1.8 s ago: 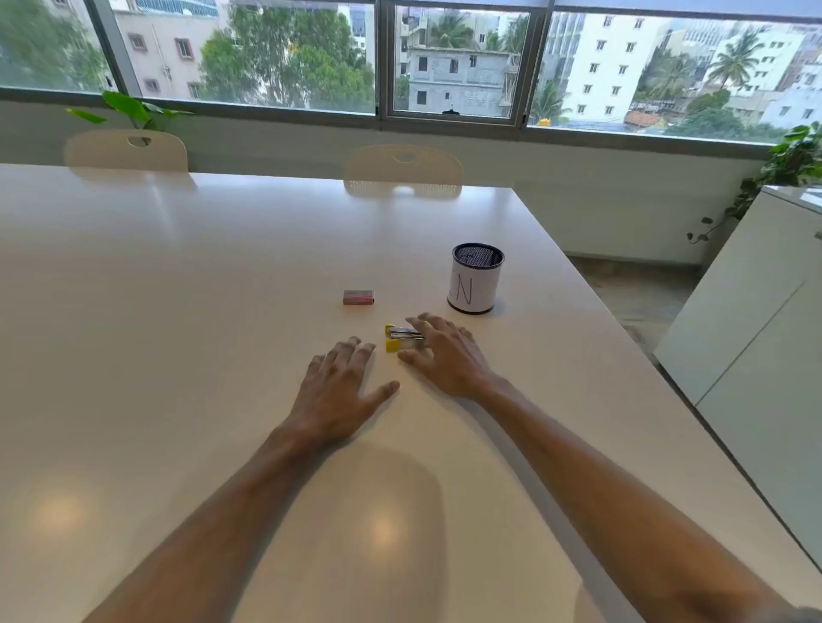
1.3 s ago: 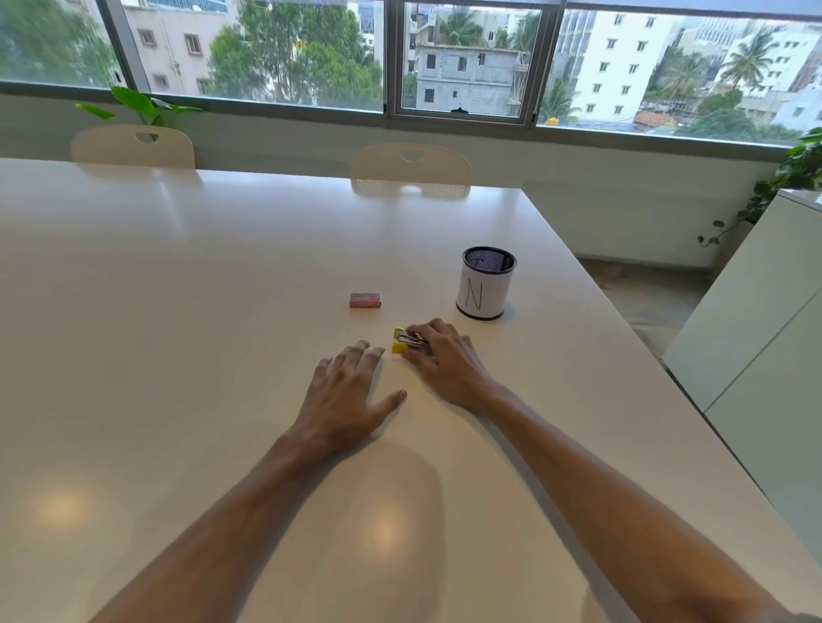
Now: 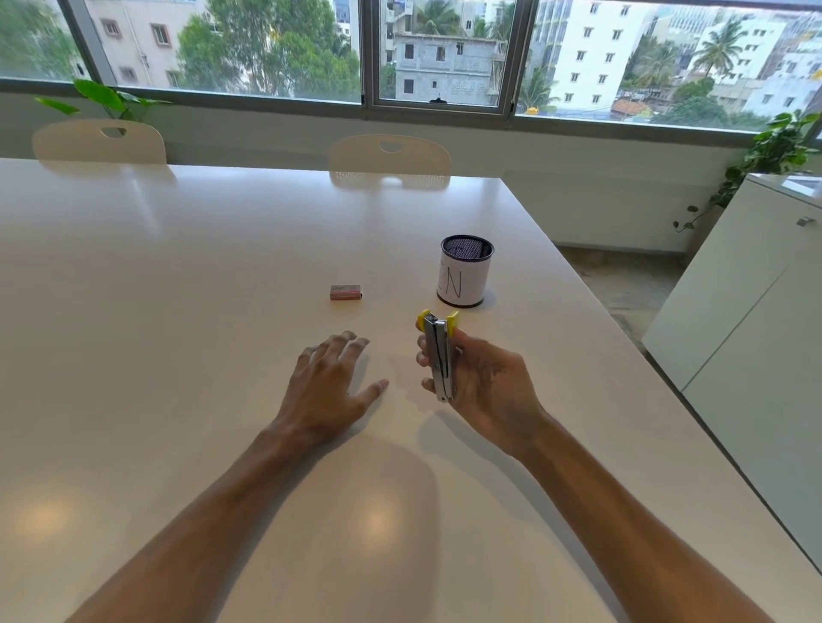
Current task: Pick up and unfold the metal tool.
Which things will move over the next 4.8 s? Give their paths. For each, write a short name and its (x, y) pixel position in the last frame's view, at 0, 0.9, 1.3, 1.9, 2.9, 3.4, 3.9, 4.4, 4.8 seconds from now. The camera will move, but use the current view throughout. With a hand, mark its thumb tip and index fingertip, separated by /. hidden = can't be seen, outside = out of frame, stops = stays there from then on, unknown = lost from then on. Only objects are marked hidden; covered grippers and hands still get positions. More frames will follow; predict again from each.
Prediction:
metal stapler with yellow tips: (439, 353) (421, 360) (414, 367) (426, 365) (407, 356) (389, 390) (388, 386) (386, 392) (388, 397)
left hand: (385, 379)/(365, 338) (407, 352)/(417, 335) (409, 353)/(418, 337) (418, 375)/(421, 353) (396, 365)/(402, 382) (399, 359)/(421, 389) (398, 355)/(421, 372) (397, 362)/(417, 370) (401, 361)/(423, 373)
right hand: (449, 332)/(413, 331) (432, 334)/(411, 339) (411, 356)/(418, 345) (426, 360)/(433, 347) (465, 328)/(463, 321) (436, 344)/(431, 326) (430, 351)/(426, 330) (416, 360)/(416, 334) (410, 355)/(419, 332)

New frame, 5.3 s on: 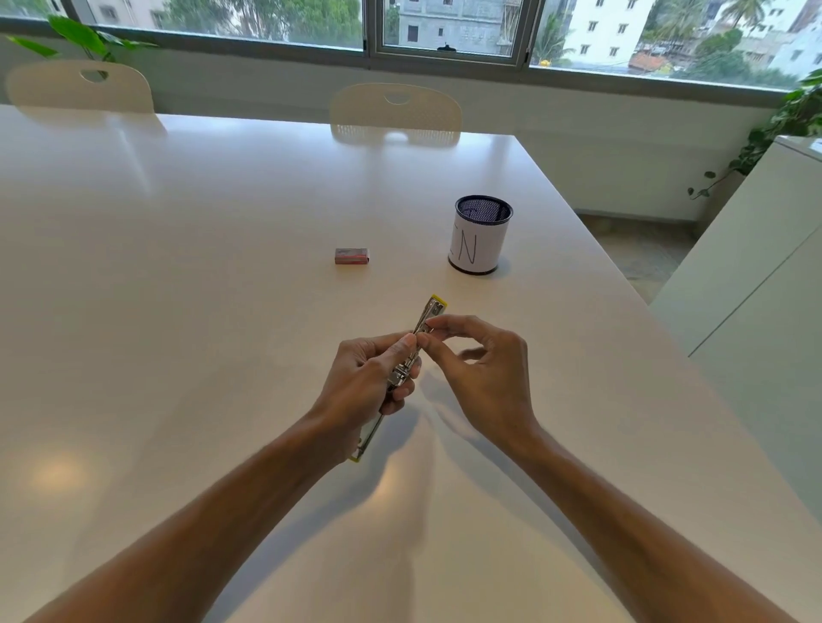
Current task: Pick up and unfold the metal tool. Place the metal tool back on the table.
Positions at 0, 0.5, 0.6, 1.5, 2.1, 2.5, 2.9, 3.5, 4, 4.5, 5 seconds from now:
metal stapler with yellow tips: (399, 376) (396, 372) (395, 371) (394, 369) (399, 374) (410, 367) (410, 367) (396, 356) stops
short piece of staple strip: hidden hidden hidden hidden hidden (434, 335) (432, 345) (431, 337) (441, 328) (475, 244) (485, 201)
left hand: (414, 334)/(437, 343) (412, 331)/(435, 350) (409, 330)/(430, 350) (406, 332)/(433, 347) (411, 346)/(440, 356) (425, 392)/(444, 331) (431, 378)/(426, 335) (412, 356)/(411, 348) (405, 366)/(412, 360) (405, 368)/(419, 349) (407, 368)/(416, 334)
right hand: (421, 332)/(426, 322) (417, 335)/(422, 326) (414, 337)/(421, 330) (431, 331)/(429, 323) (425, 338)/(429, 329) (422, 342)/(432, 332) (424, 343)/(431, 341) (427, 336)/(433, 342) (442, 333)/(437, 313) (475, 249)/(474, 243) (483, 202)/(488, 200)

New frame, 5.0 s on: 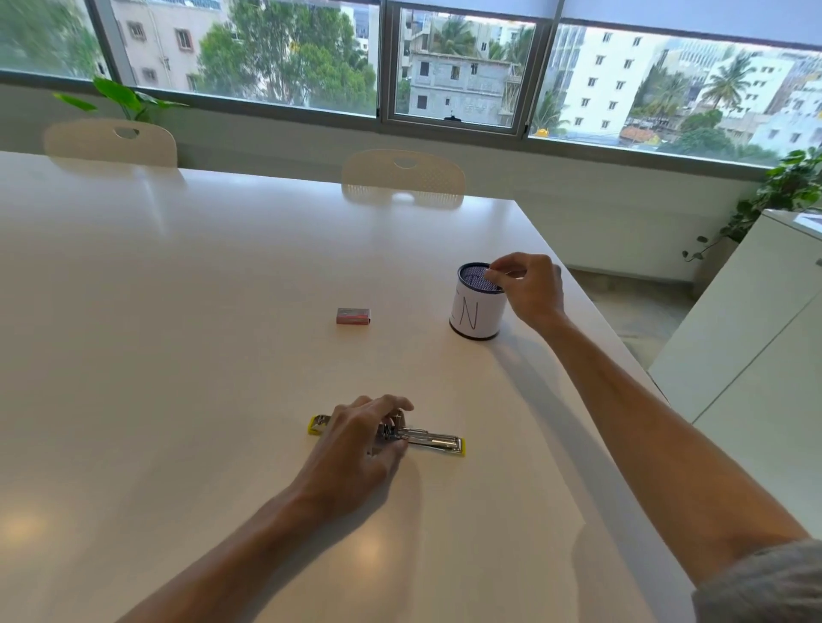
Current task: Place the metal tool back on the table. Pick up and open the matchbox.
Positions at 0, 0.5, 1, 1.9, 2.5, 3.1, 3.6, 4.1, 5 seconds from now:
small red and white staple box: (353, 316) (353, 316) (353, 316) (369, 324) (378, 371) (412, 404) (415, 410) (416, 412) (425, 425)
left hand: (403, 442)/(415, 406) (403, 437)/(414, 405) (360, 419)/(386, 382) (333, 365)/(337, 351) (347, 371)/(378, 354) (395, 402)/(410, 384) (398, 405)/(414, 387) (400, 408)/(413, 393) (406, 418)/(421, 405)
right hand: (486, 272)/(490, 270) (440, 282)/(440, 286) (362, 327)/(377, 302) (376, 333)/(377, 312) (383, 387)/(384, 354) (418, 420)/(419, 383) (467, 396)/(466, 376) (455, 413)/(450, 398) (451, 426)/(444, 414)

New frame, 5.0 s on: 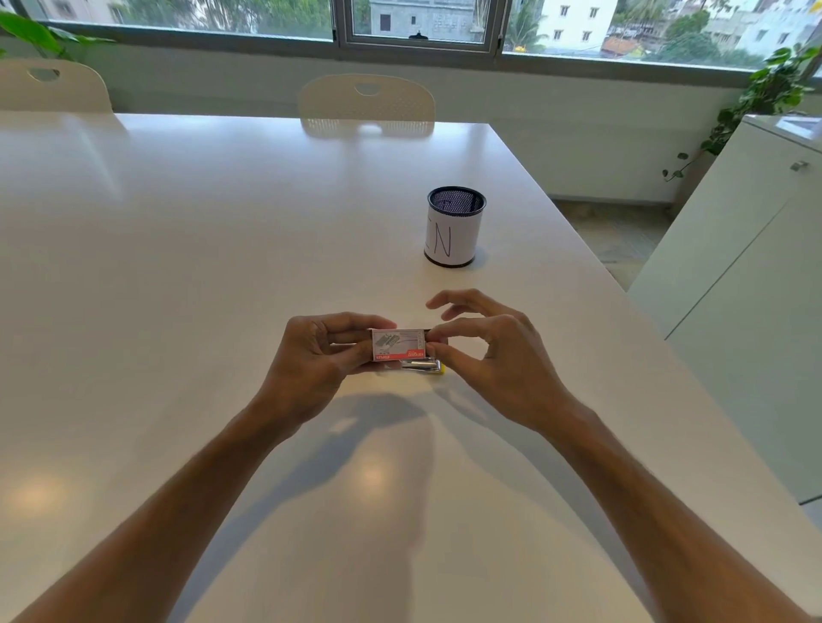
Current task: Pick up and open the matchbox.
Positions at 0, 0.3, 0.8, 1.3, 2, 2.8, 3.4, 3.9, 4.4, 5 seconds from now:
strip of silver staples: hidden hidden hidden hidden (436, 325) (459, 308) hidden hidden hidden hidden
left hand: (381, 341)/(394, 326) (383, 338)/(392, 323) (383, 347)/(401, 329) (387, 351)/(403, 333) (378, 340)/(393, 324) (364, 340)/(393, 316) (394, 358)/(399, 316) (401, 367)/(406, 321) (404, 359)/(402, 316) (400, 366)/(398, 322)
right hand: (426, 344)/(419, 334) (431, 342)/(424, 335) (432, 351)/(421, 341) (429, 353)/(424, 349) (446, 324)/(446, 330) (464, 313)/(458, 299) (460, 329)/(442, 328) (447, 322)/(438, 326) (440, 327)/(431, 331) (415, 360)/(418, 324)

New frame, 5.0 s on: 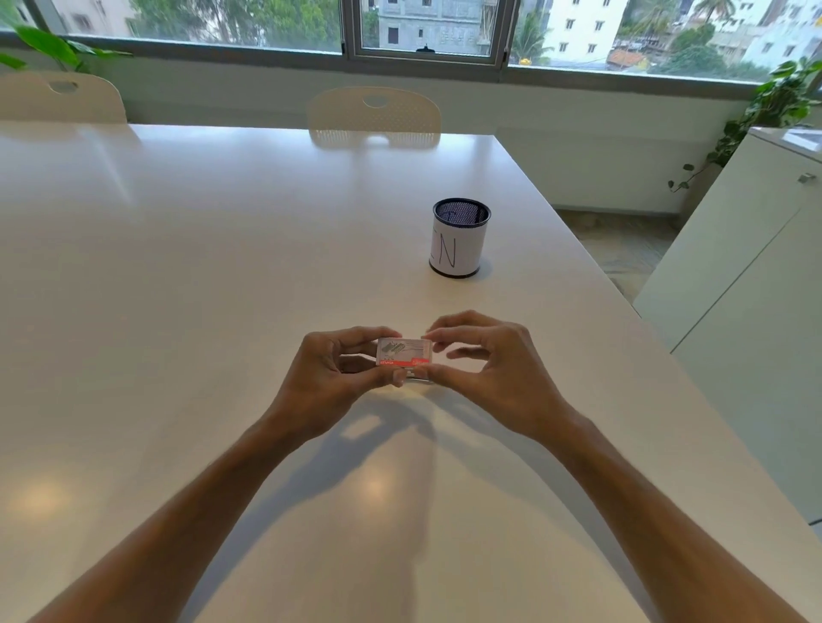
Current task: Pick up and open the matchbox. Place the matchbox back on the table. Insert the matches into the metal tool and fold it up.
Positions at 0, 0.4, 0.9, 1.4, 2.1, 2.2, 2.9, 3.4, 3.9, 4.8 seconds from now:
metal stapler with yellow tips: (411, 376) (411, 376) (411, 376) (411, 376) (358, 366) (360, 369) (371, 382) (376, 380) (375, 380) (394, 389)
small red and white staple box: (403, 352) (395, 295) (359, 279) (345, 267) stops
strip of silver staples: hidden hidden hidden hidden (423, 323) (421, 337) (412, 377) (411, 378) hidden hidden
left hand: (404, 377)/(403, 333) (386, 348)/(356, 296) (387, 366)/(381, 344) (387, 365)/(382, 359) (389, 369)/(386, 360) (388, 370)/(387, 360) (406, 385)/(406, 377) (405, 386)/(407, 378) (402, 386)/(405, 378) (403, 373)/(413, 360)
right hand: (419, 371)/(422, 335) (407, 306)/(417, 292) (366, 286)/(378, 275) (356, 272)/(368, 257) (433, 325)/(425, 319) (429, 339)/(424, 330) (410, 380)/(406, 371) (406, 387)/(406, 364) (429, 396)/(420, 382) (456, 394)/(435, 381)

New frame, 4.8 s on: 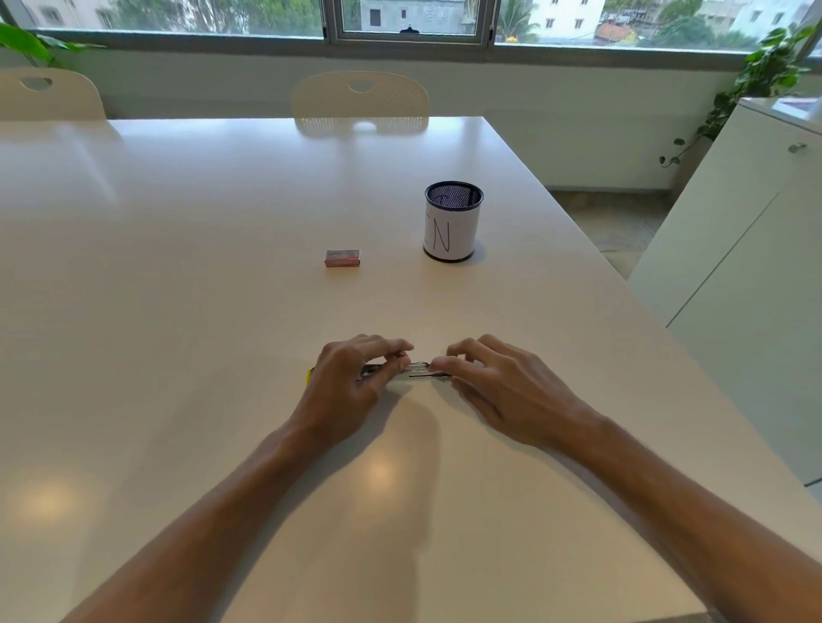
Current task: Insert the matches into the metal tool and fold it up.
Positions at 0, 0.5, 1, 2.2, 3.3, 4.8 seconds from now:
metal stapler with yellow tips: (396, 371) (395, 375) (391, 379) (392, 375) (401, 377) (410, 379)
left hand: (403, 358)/(412, 345) (411, 364)/(421, 353) (414, 368)/(421, 356) (380, 383)/(378, 372) (430, 360)/(404, 382) (427, 370)/(425, 377)
right hand: (456, 377)/(435, 365) (455, 378)/(434, 363) (452, 379)/(428, 364) (454, 375)/(445, 367) (447, 365)/(433, 367) (440, 371)/(431, 362)

